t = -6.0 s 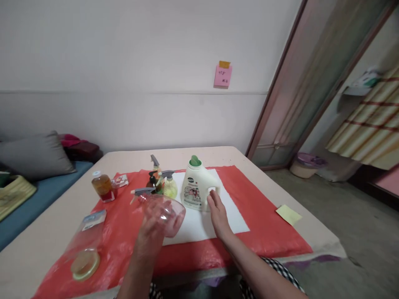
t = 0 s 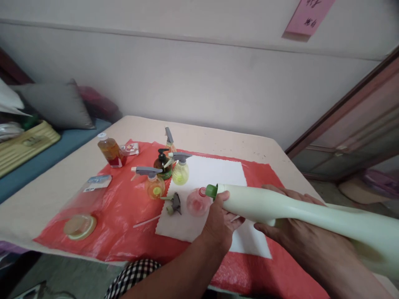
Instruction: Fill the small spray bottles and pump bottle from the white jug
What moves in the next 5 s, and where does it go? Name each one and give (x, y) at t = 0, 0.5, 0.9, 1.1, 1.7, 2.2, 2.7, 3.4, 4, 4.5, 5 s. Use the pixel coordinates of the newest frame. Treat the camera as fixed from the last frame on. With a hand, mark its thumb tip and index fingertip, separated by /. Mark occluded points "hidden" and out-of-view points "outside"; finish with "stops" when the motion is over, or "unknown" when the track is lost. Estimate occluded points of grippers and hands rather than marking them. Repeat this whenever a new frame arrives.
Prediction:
right hand: (267, 210)/(256, 193) (265, 215)/(253, 197) (266, 211)/(256, 193) (263, 214)/(259, 194) (264, 213)/(258, 195) (264, 217)/(260, 198) (265, 218)/(261, 198) (267, 218)/(263, 198) (267, 218)/(265, 200) (267, 218)/(265, 199) (267, 218)/(266, 197)

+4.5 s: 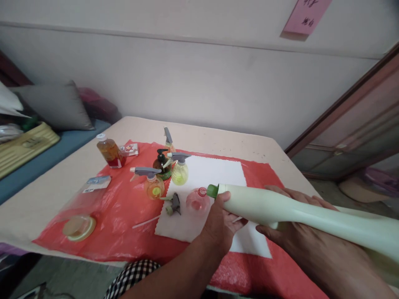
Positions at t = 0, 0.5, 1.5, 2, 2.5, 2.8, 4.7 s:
white jug with green spout: (294, 213) (294, 214) (294, 214) (294, 214) (294, 214) (294, 214) (265, 179)
left hand: (227, 193)/(235, 193) (227, 193)/(235, 193) (227, 192)/(235, 193) (227, 192)/(235, 192) (227, 192)/(236, 193) (227, 192)/(235, 192) (243, 194)/(234, 178)
right hand: (267, 218)/(265, 198) (266, 217)/(266, 196) (267, 217)/(266, 196) (268, 215)/(264, 197) (266, 214)/(265, 195) (264, 216)/(268, 195) (260, 186)/(264, 174)

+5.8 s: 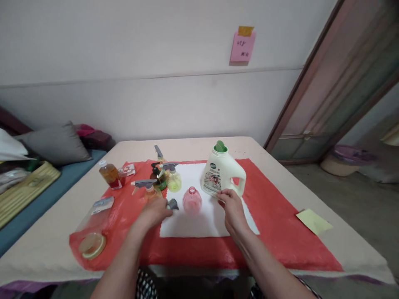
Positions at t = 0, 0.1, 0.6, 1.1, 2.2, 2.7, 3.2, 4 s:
pink translucent spray bottle: (192, 202) (192, 202) (192, 202) (192, 202) (194, 202) (194, 201) (194, 199) (205, 195)
grey spray head with pale green trigger: (172, 200) (172, 199) (177, 161) (180, 162) (194, 181) (194, 182) (196, 181) (204, 175)
right hand: (218, 194)/(221, 193) (212, 198)/(215, 195) (208, 203)/(208, 196) (206, 203)/(206, 195) (200, 209)/(197, 194) (201, 208)/(197, 191) (194, 191)/(193, 183) (205, 183)/(206, 178)

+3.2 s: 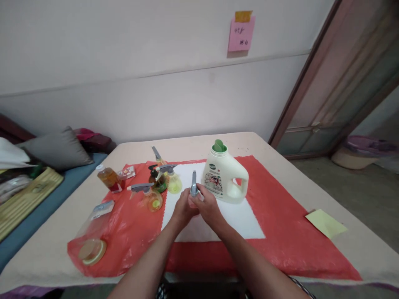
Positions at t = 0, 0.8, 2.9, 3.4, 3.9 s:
pink translucent spray bottle: (194, 202) (205, 198) (188, 207) (182, 204) (181, 203)
grey spray head with pale green trigger: (194, 184) (205, 178) (163, 175) (153, 175) hidden
left hand: (201, 207)/(197, 193) (206, 206)/(200, 189) (169, 181)/(177, 179) (162, 179)/(169, 178) unknown
right hand: (192, 195)/(191, 186) (202, 187)/(204, 181) (198, 191)/(177, 208) (195, 194)/(176, 206) (199, 191)/(179, 205)

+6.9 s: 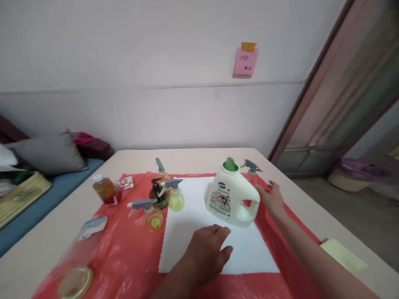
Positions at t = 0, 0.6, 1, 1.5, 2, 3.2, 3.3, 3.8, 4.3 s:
yellow spray bottle with grey head and orange trigger: (153, 218) (147, 213) (166, 230) (197, 236) (213, 217) (222, 221) (222, 221) (227, 218) (228, 217)
left hand: (228, 249)/(231, 234) (156, 201)/(153, 193) (156, 202)/(150, 219) (165, 216)/(168, 231) (169, 203)/(167, 193) (188, 207)/(179, 195) (186, 206)/(176, 195) (192, 220)/(185, 198) (184, 208)/(181, 198)

